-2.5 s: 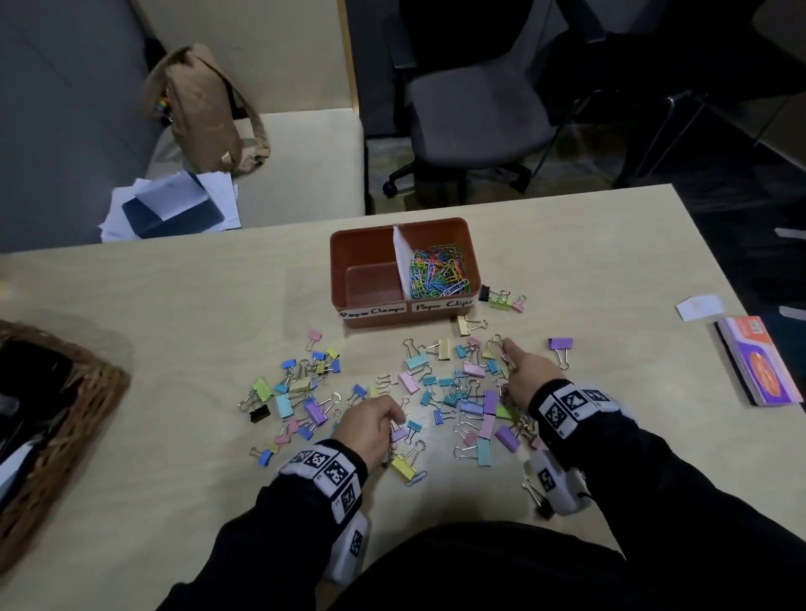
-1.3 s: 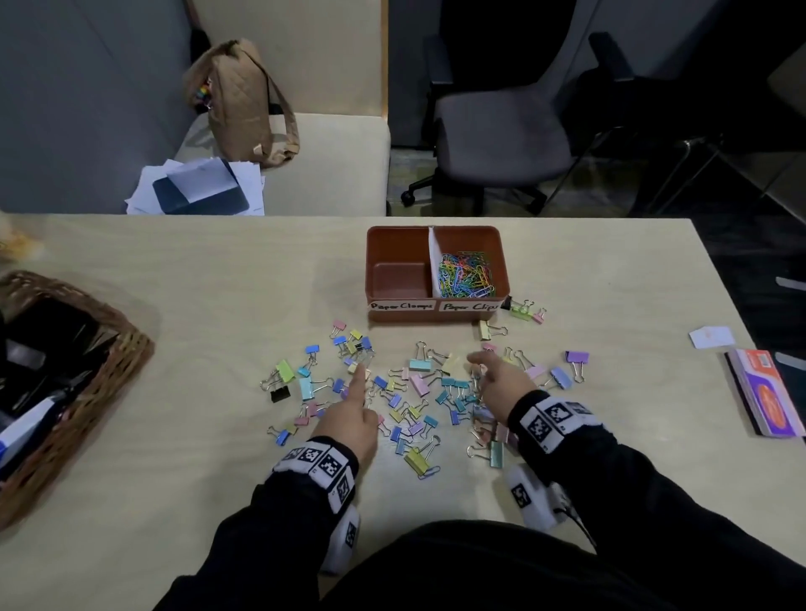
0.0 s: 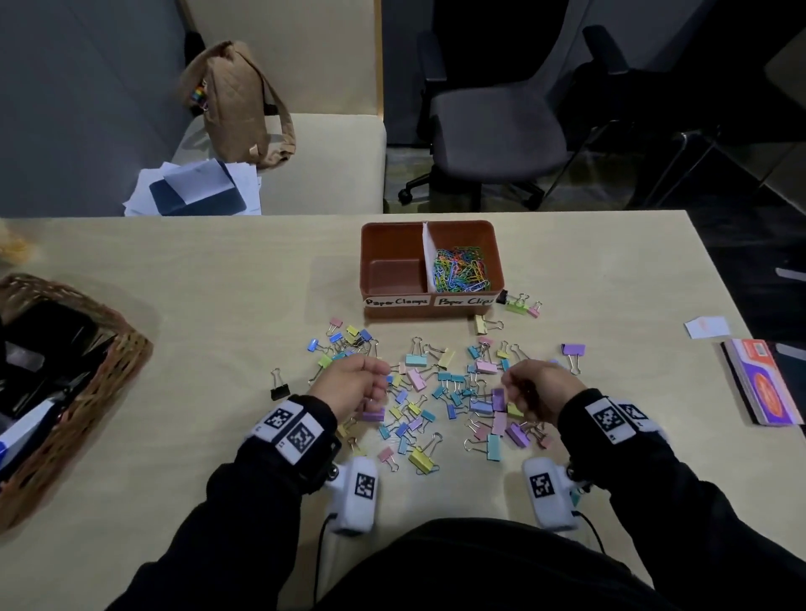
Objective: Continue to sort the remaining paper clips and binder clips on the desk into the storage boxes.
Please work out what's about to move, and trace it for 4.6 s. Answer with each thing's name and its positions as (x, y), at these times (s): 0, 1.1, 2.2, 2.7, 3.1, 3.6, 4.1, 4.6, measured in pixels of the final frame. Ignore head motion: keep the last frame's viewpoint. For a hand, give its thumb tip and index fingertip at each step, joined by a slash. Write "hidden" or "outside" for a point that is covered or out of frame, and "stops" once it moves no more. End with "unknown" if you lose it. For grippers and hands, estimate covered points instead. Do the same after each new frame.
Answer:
yellow binder clip: (422, 461) (422, 461) (422, 461) (426, 461) (415, 422) (375, 266) (377, 290) (377, 290)
left hand: (364, 384)/(386, 375) (455, 256)/(464, 251) (395, 381)/(401, 380) (446, 479)/(428, 445) (428, 432)/(426, 405) (388, 266)/(385, 250) (335, 397)/(341, 392) (346, 471)/(336, 461)
right hand: (514, 373)/(506, 383) (547, 292)/(535, 292) (489, 409)/(475, 392) (491, 452)/(478, 432) (497, 466)/(474, 431) (497, 464)/(474, 437) (476, 466)/(465, 434) (467, 450)/(454, 427)

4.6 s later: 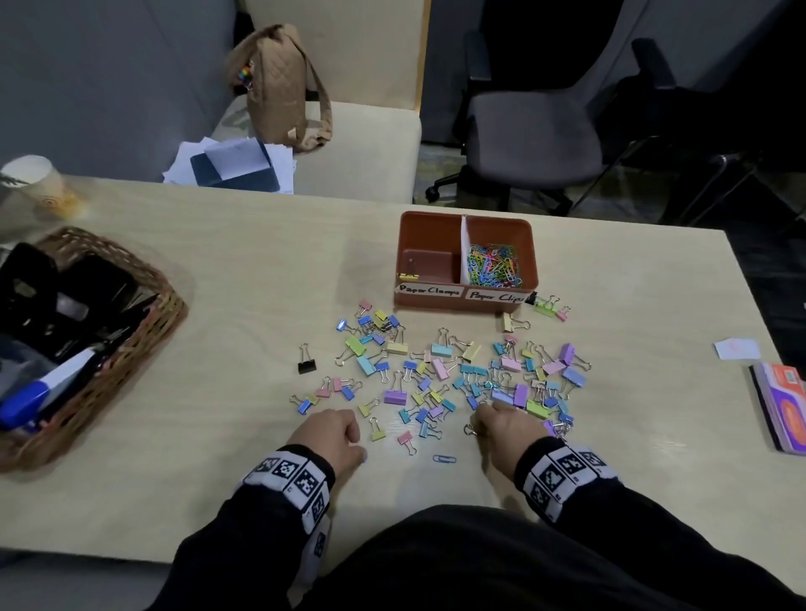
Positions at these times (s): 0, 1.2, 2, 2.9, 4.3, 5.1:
left hand: (364, 449)/(355, 438) (394, 414)/(388, 419) (395, 462)/(383, 433) (388, 447)/(379, 432) (397, 435)/(404, 413) (397, 432)/(406, 430)
right hand: (484, 442)/(473, 418) (462, 414)/(453, 414) (476, 438)/(465, 428) (492, 501)/(479, 480) (440, 254)/(447, 245) (473, 418)/(470, 410)

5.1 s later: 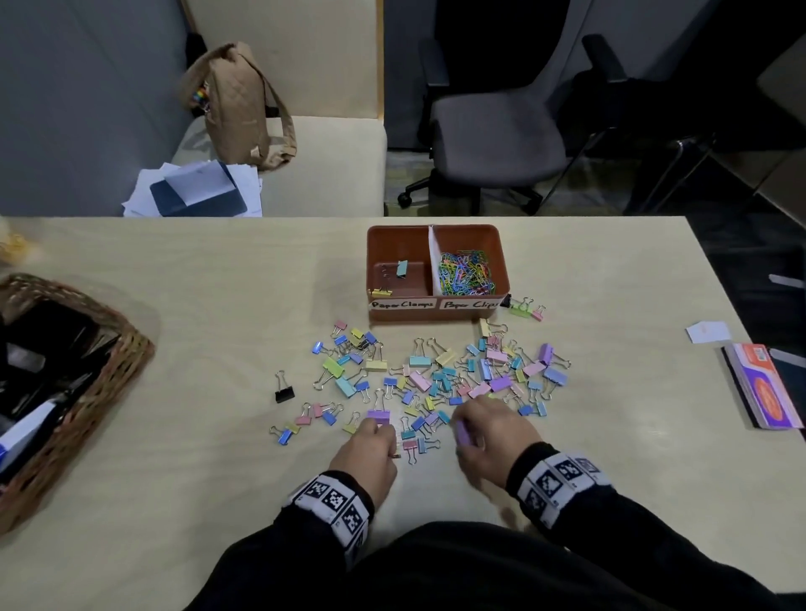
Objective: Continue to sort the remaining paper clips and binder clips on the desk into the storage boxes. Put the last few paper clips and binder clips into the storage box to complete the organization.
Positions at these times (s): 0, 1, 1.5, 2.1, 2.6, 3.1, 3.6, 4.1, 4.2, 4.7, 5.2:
black binder clip: (285, 394) (285, 394) hidden hidden (288, 392) (327, 408) (337, 415) (344, 417) (348, 424) hidden hidden
left hand: (383, 453)/(392, 450) (400, 442)/(397, 437) (397, 321)/(393, 329) (357, 318)/(351, 301) (312, 423)/(283, 384) (325, 423)/(327, 402) (327, 430)/(334, 415) (339, 436)/(346, 419) (335, 437)/(349, 424) (354, 443)/(370, 414) (355, 442)/(367, 430)
right hand: (458, 431)/(454, 423) (469, 471)/(451, 442) (469, 480)/(453, 446) (443, 345)/(424, 354) (397, 262)/(398, 237) (437, 430)/(417, 416) (448, 439)/(431, 426) (448, 439)/(430, 427) (446, 442)/(429, 431) (447, 435)/(436, 434) (437, 425)/(426, 424)

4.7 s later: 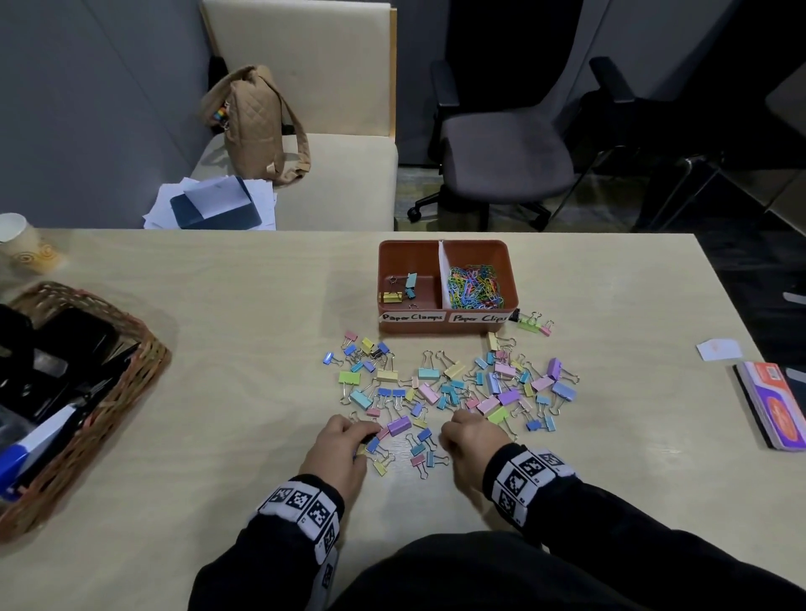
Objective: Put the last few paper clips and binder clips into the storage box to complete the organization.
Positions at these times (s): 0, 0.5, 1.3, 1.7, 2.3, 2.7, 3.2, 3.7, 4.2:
pink binder clip: (428, 393) (428, 393) (428, 393) (428, 393) (428, 393) hidden hidden hidden (415, 292)
left hand: (362, 453)/(378, 425) (364, 453)/(375, 440) (366, 452)/(372, 451) (367, 416)/(372, 415) (381, 322)/(387, 318) (418, 433)/(421, 412) (415, 432)/(409, 423) (395, 448)/(401, 424) (394, 431)/(402, 416)
right hand: (455, 447)/(444, 447) (445, 438)/(434, 436) (440, 466)/(441, 454) (431, 396)/(430, 405) (433, 334)/(420, 324) (447, 413)/(423, 393) (445, 437)/(431, 422) (443, 426)/(427, 412) (431, 276)/(430, 256)

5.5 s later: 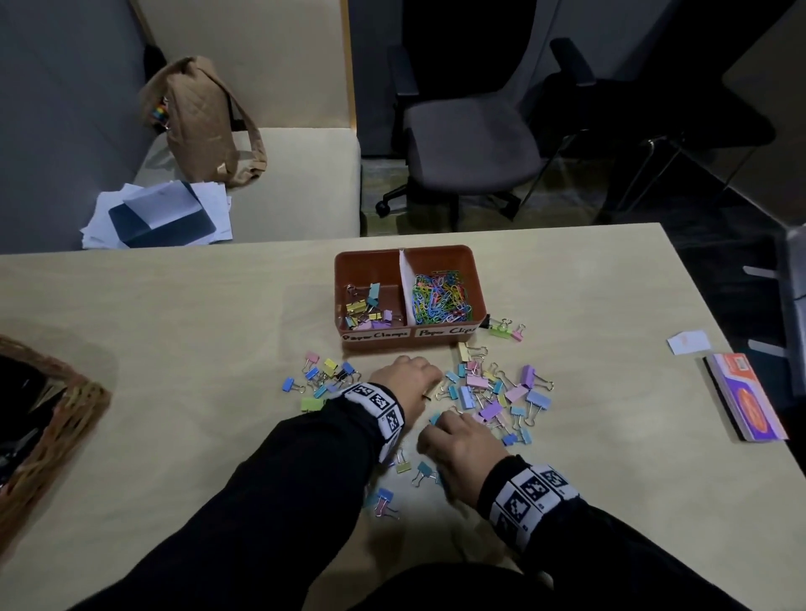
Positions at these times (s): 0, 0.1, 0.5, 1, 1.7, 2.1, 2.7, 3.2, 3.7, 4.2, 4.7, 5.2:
purple binder clip: (528, 375) (528, 375) (528, 375) (528, 375) (521, 398) (516, 412) (444, 383) hidden hidden hidden hidden hidden
light blue binder clip: (539, 399) (539, 399) hidden hidden hidden hidden hidden hidden (513, 425) (520, 427) hidden hidden
left hand: (417, 397)/(442, 375) (422, 400)/(434, 378) (396, 401)/(384, 387) (375, 313)/(364, 293) (474, 403)/(483, 390) (455, 411)/(461, 387) (364, 322)/(371, 331) (366, 358)/(376, 361) (449, 443)/(487, 425) (453, 443)/(456, 423) (443, 457)/(448, 441) (438, 454)/(433, 433)
right hand: (442, 462)/(422, 446) (444, 450)/(431, 435) (386, 322)/(392, 319) (473, 379)/(470, 384) (530, 409)/(513, 387) (517, 413)/(518, 408) (433, 397)/(430, 395) (441, 376)/(439, 362) (526, 454)/(504, 412) (513, 436)/(504, 409) (565, 426)/(548, 429) (548, 430)/(552, 417)

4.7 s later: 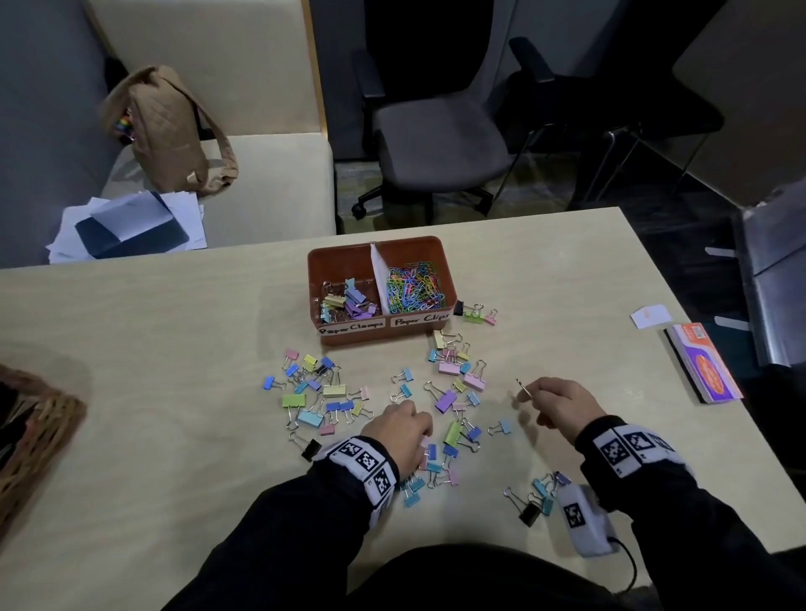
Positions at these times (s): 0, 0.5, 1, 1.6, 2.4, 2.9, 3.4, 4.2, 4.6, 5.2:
lime green binder clip: (293, 401) (293, 401) (293, 401) (293, 401) (293, 401) hidden hidden (306, 398) (306, 374) hidden
left hand: (425, 441)/(429, 425) (420, 438)/(414, 418) (394, 412)/(391, 411) (311, 323)/(324, 311) (354, 415)/(350, 409) (342, 359)/(340, 348) (311, 339)/(313, 326) (316, 398)/(300, 394) (314, 371)/(314, 371) (294, 357)/(301, 345)
right hand: (538, 401)/(522, 405) (523, 406)/(525, 393) (489, 405)/(480, 389) (378, 331)/(370, 306) (416, 409)/(398, 380) (446, 397)/(439, 380) (394, 351)/(387, 340) (416, 362)/(411, 364) (437, 366)/(432, 333) (403, 365)/(395, 354)

